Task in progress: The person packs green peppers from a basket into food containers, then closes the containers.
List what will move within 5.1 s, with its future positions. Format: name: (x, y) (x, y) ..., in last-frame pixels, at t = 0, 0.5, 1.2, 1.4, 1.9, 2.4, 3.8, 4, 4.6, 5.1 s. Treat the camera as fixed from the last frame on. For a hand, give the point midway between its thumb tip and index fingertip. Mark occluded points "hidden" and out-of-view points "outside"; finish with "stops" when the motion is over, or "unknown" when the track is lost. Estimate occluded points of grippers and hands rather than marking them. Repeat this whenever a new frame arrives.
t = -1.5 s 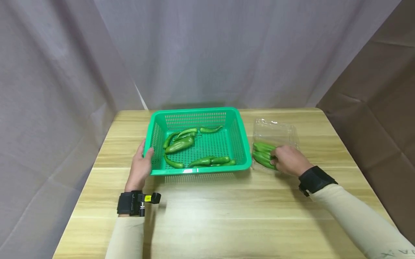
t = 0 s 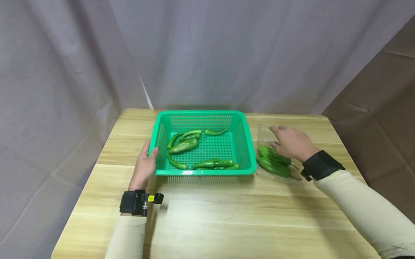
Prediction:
slender green pepper: (224, 163) (224, 163) (224, 163) (223, 162) (220, 160) (216, 157) (224, 148) (225, 157) (221, 160) (217, 163)
right hand: (275, 137) (243, 135) (229, 159) (230, 164) (227, 159) (230, 150) (232, 148) (235, 149) (233, 158) (230, 162)

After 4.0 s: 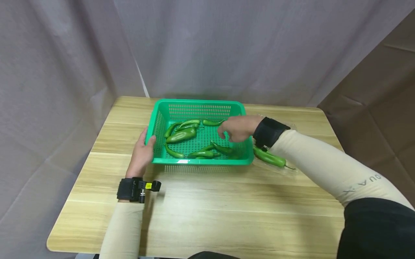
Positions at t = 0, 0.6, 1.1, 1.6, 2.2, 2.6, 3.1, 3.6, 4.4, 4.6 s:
slender green pepper: (222, 149) (219, 151) (214, 154) (209, 158) (212, 156) (210, 146) (217, 138) (227, 135) (249, 132) (253, 131)
right hand: (233, 141) (230, 149) (227, 153) (219, 159) (219, 155) (219, 145) (224, 138) (235, 135) (255, 133) (259, 132)

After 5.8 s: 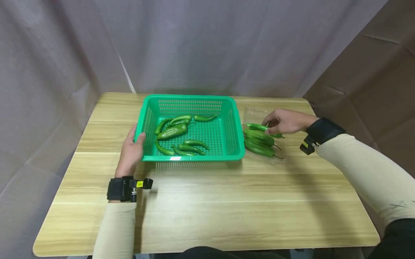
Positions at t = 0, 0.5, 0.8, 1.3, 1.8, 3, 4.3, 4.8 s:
slender green pepper: (263, 129) (267, 130) (266, 130) (260, 134) (257, 135) (256, 134) (261, 136) (261, 136)
right hand: (269, 132) (274, 133) (275, 133) (268, 135) (268, 135) (266, 134) (276, 138) (275, 137)

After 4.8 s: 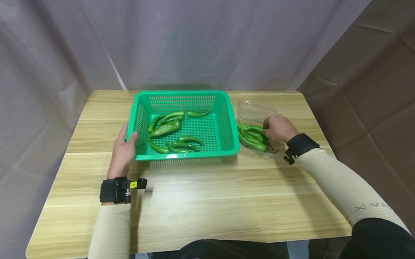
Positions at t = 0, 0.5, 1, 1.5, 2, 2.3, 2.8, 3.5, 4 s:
right hand: (269, 131) (265, 128) (261, 129) (261, 129) (261, 126) (256, 118) (237, 109) (199, 129) (191, 143)

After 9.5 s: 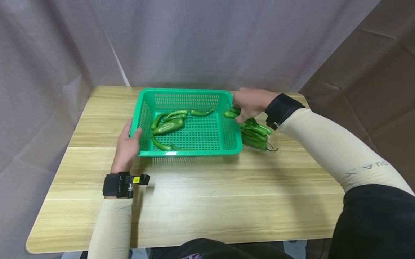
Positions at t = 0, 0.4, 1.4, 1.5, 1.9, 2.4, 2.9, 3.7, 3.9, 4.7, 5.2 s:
pair of green peppers: (240, 116) (248, 115) (248, 112) (248, 112) (248, 109) (250, 110) (251, 113) (253, 121) stops
right hand: (247, 115) (256, 116) (252, 112) (251, 111) (250, 109) (255, 108) (259, 114) (263, 121) stops

